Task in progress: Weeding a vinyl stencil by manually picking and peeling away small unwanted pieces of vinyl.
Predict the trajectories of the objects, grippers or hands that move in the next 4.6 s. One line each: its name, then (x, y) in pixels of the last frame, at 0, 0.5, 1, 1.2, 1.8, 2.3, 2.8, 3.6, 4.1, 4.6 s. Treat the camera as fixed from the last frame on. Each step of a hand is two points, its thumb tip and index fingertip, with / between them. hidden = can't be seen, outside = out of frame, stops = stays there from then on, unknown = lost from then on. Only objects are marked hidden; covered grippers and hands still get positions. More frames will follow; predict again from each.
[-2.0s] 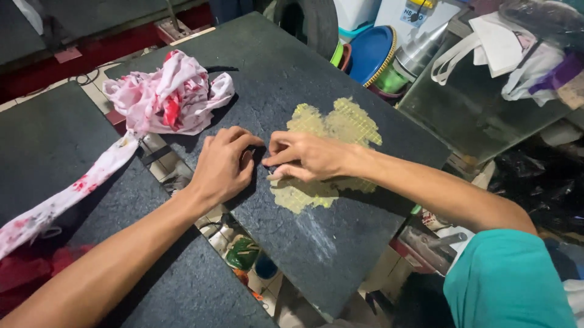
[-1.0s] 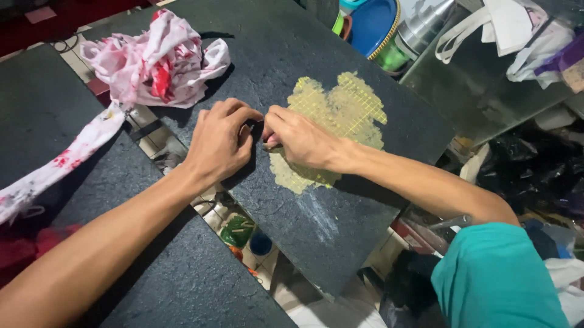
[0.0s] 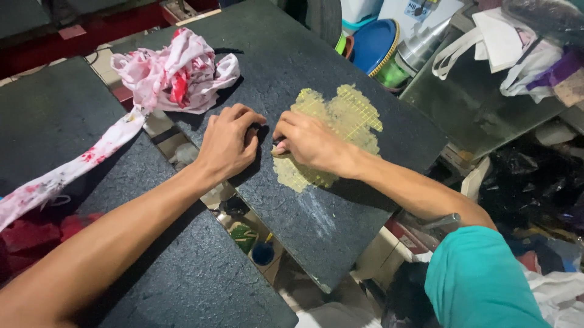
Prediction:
wad of peeled black vinyl: (251, 133) (255, 136) (254, 131) (253, 131) (257, 137) (262, 125) (274, 135) (279, 131) (267, 119) (253, 105)
left hand: (252, 133)/(264, 125) (257, 136)/(265, 128) (254, 132)/(263, 123) (254, 133)/(263, 125) (265, 140)/(266, 128) (285, 133)/(274, 131) (283, 142)/(280, 135) (281, 133)/(275, 129) (273, 126)/(270, 124) (274, 108)/(271, 97)
right hand: (277, 146)/(279, 139) (274, 138)/(277, 135) (273, 139)/(274, 135) (273, 141)/(274, 136) (276, 136)/(276, 119) (274, 138)/(281, 130) (289, 151)/(289, 128) (293, 129)/(289, 122) (291, 135)/(283, 128) (281, 128)/(285, 127)

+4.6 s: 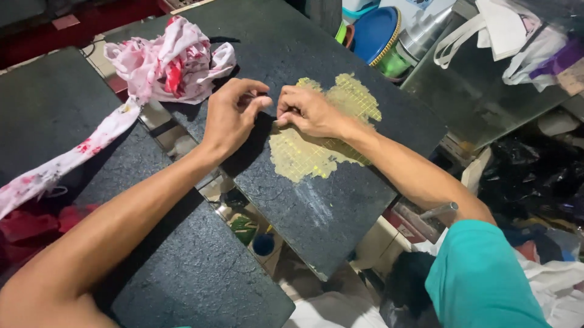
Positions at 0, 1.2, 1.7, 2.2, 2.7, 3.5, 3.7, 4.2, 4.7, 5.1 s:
wad of peeled black vinyl: (248, 96) (252, 85) (261, 105) (270, 123) (272, 121) stops
left hand: (270, 99)/(266, 87) (254, 88)/(259, 74) (272, 107)/(275, 96) (281, 126)/(284, 121) (280, 127)/(275, 104) (277, 120)/(276, 107) (275, 119)/(275, 106) (276, 116)/(281, 115) (285, 117)/(279, 116) (280, 127)/(268, 126)
right hand: (277, 119)/(281, 118) (275, 112)/(279, 113) (273, 113)/(279, 112) (274, 112)/(276, 118) (280, 118)/(286, 129) (287, 119)/(276, 110) (298, 101)/(287, 96) (287, 116)/(283, 113) (293, 100)/(284, 95) (293, 97)/(287, 92)

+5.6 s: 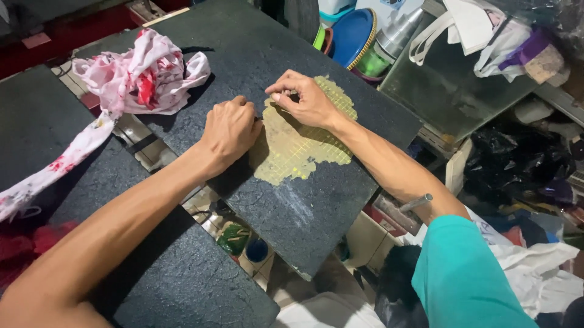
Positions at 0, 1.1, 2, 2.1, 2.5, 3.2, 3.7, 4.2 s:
wad of peeled black vinyl: (256, 119) (244, 116) (251, 120) (252, 120) (255, 122) (248, 115) stops

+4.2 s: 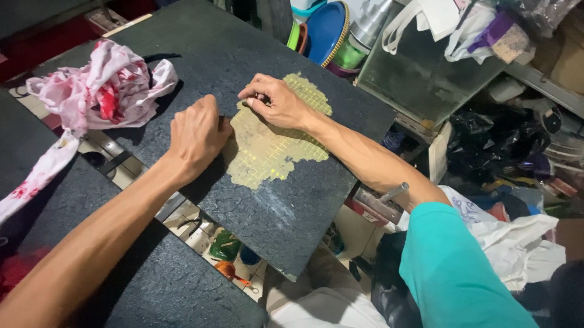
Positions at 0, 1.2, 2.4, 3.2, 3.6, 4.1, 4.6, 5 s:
wad of peeled black vinyl: (222, 120) hidden hidden (219, 120) (216, 119) (220, 115) (218, 113) (200, 115)
left hand: (222, 123)/(211, 120) (232, 130)/(220, 131) (234, 124)/(216, 118) (225, 123)/(216, 125) (226, 120)/(212, 121) (228, 120)/(212, 119) (210, 145)/(203, 100) (192, 123)/(195, 106)
right hand: (250, 100)/(241, 98) (245, 102)/(238, 99) (251, 97)/(241, 96) (247, 97)/(237, 95) (237, 111)/(229, 110) (234, 110)/(222, 107) (217, 127)/(216, 108) (214, 128)/(215, 118)

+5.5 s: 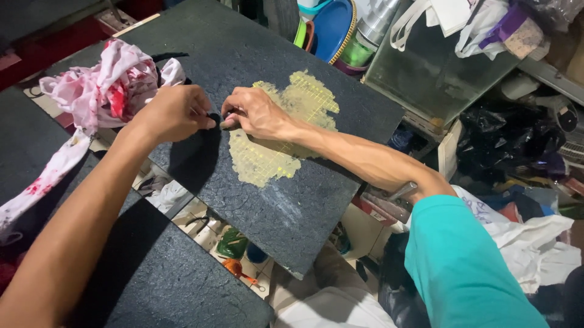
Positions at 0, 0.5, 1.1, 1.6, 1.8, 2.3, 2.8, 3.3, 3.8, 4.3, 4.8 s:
wad of peeled black vinyl: (214, 118) (217, 116) (219, 114) (216, 110) (215, 109) (216, 106) (219, 104) (222, 105) (219, 108) (212, 100) (218, 98)
left hand: (210, 127)/(207, 111) (216, 125)/(212, 112) (238, 132)/(218, 113) (230, 127)/(217, 104) (229, 124)/(215, 104) (225, 111)/(225, 104) (239, 105)/(233, 105) (244, 116)/(223, 100) (226, 98)/(218, 95) (209, 79)/(207, 84) (211, 90)/(214, 79)
right hand: (225, 119)/(224, 116) (225, 115)/(224, 111) (229, 110)/(222, 106) (225, 106)/(219, 98) (224, 103)/(218, 96) (235, 113)/(220, 104) (237, 106)/(229, 99) (236, 110)/(227, 102) (235, 111)/(233, 107) (234, 103)/(227, 103) (220, 70)/(229, 56)

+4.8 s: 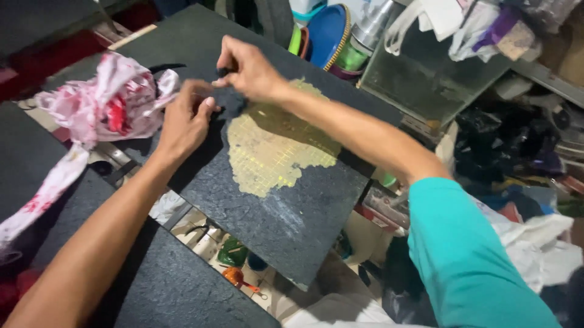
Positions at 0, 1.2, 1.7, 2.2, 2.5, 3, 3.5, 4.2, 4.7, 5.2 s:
left hand: (209, 101)/(212, 91) (234, 107)/(225, 110) (233, 106)/(224, 110) (198, 86)/(201, 90) (198, 86)/(203, 89) (199, 86)/(205, 90) (203, 88)/(208, 90) (214, 93)/(222, 93) (241, 106)/(238, 102) (238, 106)/(230, 103)
right hand: (218, 81)/(226, 67) (245, 109)/(236, 97) (235, 122)/(235, 110) (233, 115)/(228, 113) (231, 114)/(229, 114) (230, 109)/(226, 111) (225, 106)/(224, 105) (226, 109)/(227, 101) (241, 64)/(240, 53) (243, 80)/(243, 74)

